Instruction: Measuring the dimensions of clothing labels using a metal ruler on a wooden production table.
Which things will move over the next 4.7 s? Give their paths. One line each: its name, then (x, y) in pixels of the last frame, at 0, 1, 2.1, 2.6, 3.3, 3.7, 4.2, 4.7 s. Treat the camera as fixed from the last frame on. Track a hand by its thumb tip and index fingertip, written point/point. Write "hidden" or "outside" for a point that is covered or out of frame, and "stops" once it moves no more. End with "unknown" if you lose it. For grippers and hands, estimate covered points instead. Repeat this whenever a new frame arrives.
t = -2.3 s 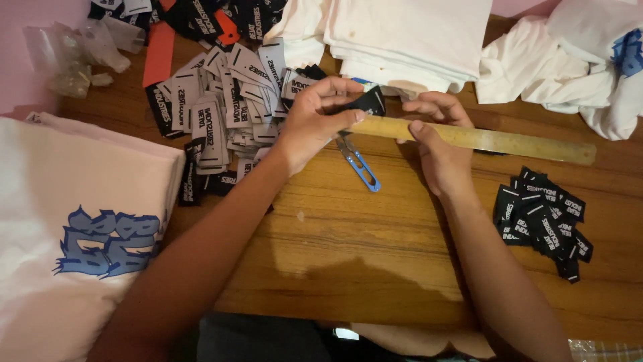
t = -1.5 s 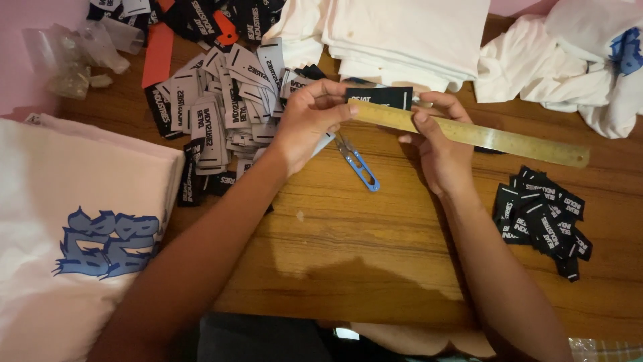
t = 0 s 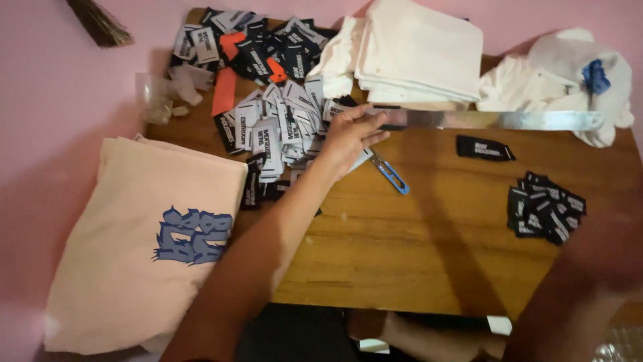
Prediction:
metal ruler: (487, 120) (483, 110) (487, 145) (487, 159) (482, 146) stops
black clothing label: (382, 114) (384, 106) (410, 134) (414, 136) (407, 137) (413, 136) (410, 137) (410, 130)
left hand: (383, 116)/(380, 109) (377, 109)/(374, 106) (392, 129)/(394, 120) (405, 134)/(405, 125) (398, 131)/(395, 121) (402, 132)/(403, 117) (401, 134)/(402, 119) (399, 132)/(397, 118)

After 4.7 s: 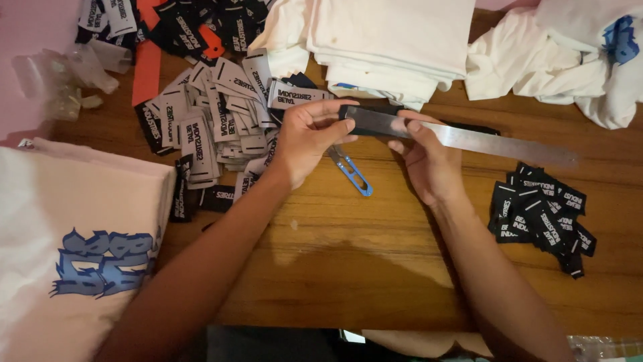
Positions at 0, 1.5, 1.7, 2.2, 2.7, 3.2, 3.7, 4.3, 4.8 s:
black clothing label: (372, 119) (374, 127) stops
right hand: (402, 126)/(400, 112) (402, 122)/(408, 111) (403, 121)/(410, 108) (404, 121)/(413, 111) (403, 120)/(415, 109) (407, 119)/(415, 102) (408, 119)/(421, 103) stops

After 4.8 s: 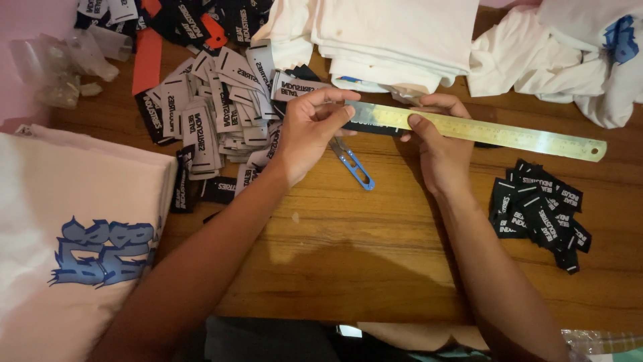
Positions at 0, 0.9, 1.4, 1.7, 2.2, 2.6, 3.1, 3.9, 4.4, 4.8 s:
black clothing label: (376, 124) (363, 157) (349, 121) (352, 118) (355, 127) (354, 130) (353, 132) (349, 130) (345, 120) (347, 117)
left hand: (351, 110)/(357, 95) (376, 144)/(374, 142) (358, 116)/(350, 104) (360, 113)/(359, 91) (363, 120)/(360, 76) (360, 122)/(359, 79) (358, 121)/(361, 78) (357, 122)/(357, 86) (339, 92)/(343, 78) (341, 103)/(348, 80)
right hand: (410, 113)/(424, 99) (393, 141)/(403, 120) (413, 116)/(421, 110) (420, 109)/(429, 104) (414, 113)/(425, 106) (413, 114)/(424, 109) (410, 115)/(422, 110) (408, 117)/(420, 111) (412, 114)/(423, 112) (411, 118)/(422, 117)

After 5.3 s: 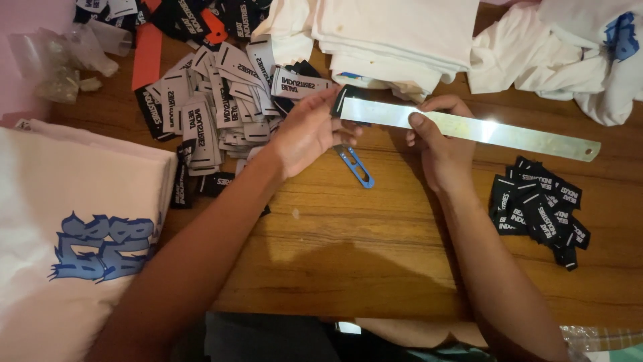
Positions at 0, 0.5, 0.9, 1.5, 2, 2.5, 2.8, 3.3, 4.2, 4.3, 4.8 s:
metal ruler: (470, 130) (465, 129) (470, 128) (468, 127) (460, 126) (456, 128) (450, 126) (462, 125) stops
black clothing label: (352, 105) (355, 121) (358, 116) (363, 110) (363, 112) (362, 109) (361, 121) stops
left hand: (343, 94)/(357, 99) (341, 105)/(377, 98) (322, 74)/(378, 91) (311, 70)/(373, 85) (307, 72)/(377, 96) (285, 63)/(381, 90) (287, 67)/(385, 95) (289, 69)/(383, 97) (292, 70)/(383, 101) (293, 70)/(384, 100) (296, 72)/(386, 106)
right hand: (412, 112)/(423, 109) (404, 118)/(415, 114) (408, 113)/(417, 108) (412, 109)/(422, 104) (407, 112)/(415, 105) (405, 115)/(408, 103) (400, 120)/(409, 117) (405, 118)/(414, 118) (402, 120)/(411, 118) stops

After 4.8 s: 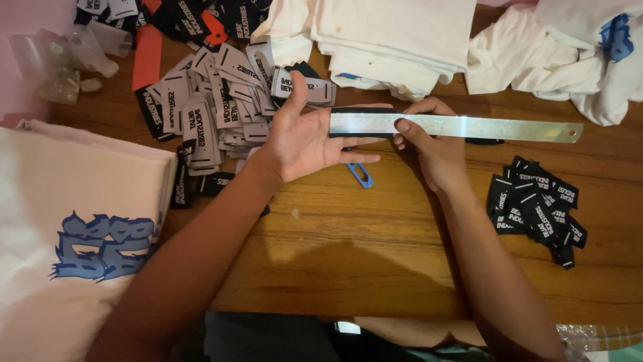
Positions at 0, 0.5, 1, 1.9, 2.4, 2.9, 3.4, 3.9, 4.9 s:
black clothing label: (362, 122) (362, 123) (357, 107) (347, 105) (342, 113) (339, 113) (353, 111) (353, 112) (348, 115)
left hand: (295, 73)/(384, 107) (298, 74)/(382, 103) (301, 70)/(373, 89) (312, 80)/(339, 83) (326, 86)/(340, 91) (330, 86)/(336, 88) (341, 94)/(341, 95) stops
right hand: (399, 121)/(407, 120) (398, 122)/(406, 121) (411, 112)/(421, 114) (413, 108)/(421, 106) (409, 110)/(417, 108) (409, 111)/(417, 109) (409, 109)/(419, 107) (409, 109)/(417, 107) (408, 110)/(414, 110)

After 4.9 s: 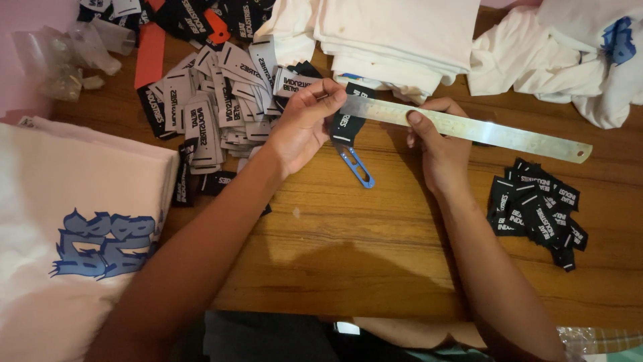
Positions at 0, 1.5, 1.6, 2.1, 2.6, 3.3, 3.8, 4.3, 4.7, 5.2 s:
metal ruler: (465, 129) (466, 127) (462, 127) (484, 65) (466, 69) (510, 7) (482, 83) (451, 90) (457, 91) (454, 76)
black clothing label: (351, 115) (391, 129) (389, 127) (462, 102) (493, 156) (489, 168) (485, 177) stops
black clothing label with grey back: (297, 84) (297, 84) (297, 84) (297, 84) hidden hidden (309, 89) (319, 87) (330, 80) (351, 86)
left hand: (345, 95)/(347, 96) (360, 117)/(372, 98) (356, 113)/(369, 98) (331, 84)/(340, 65) (337, 96)/(345, 72) (328, 84)/(339, 71) (300, 104)/(308, 80) (313, 91)/(316, 88) (324, 94)/(332, 91) (354, 84)/(354, 72)
right hand: (411, 110)/(417, 111) (398, 116)/(406, 105) (395, 120)/(408, 103) (467, 96)/(476, 85) (512, 146)/(521, 117) (419, 55)/(427, 15) (426, 88)/(430, 79) (421, 91)/(424, 84) (424, 95)/(427, 87) (440, 88)/(506, 49)

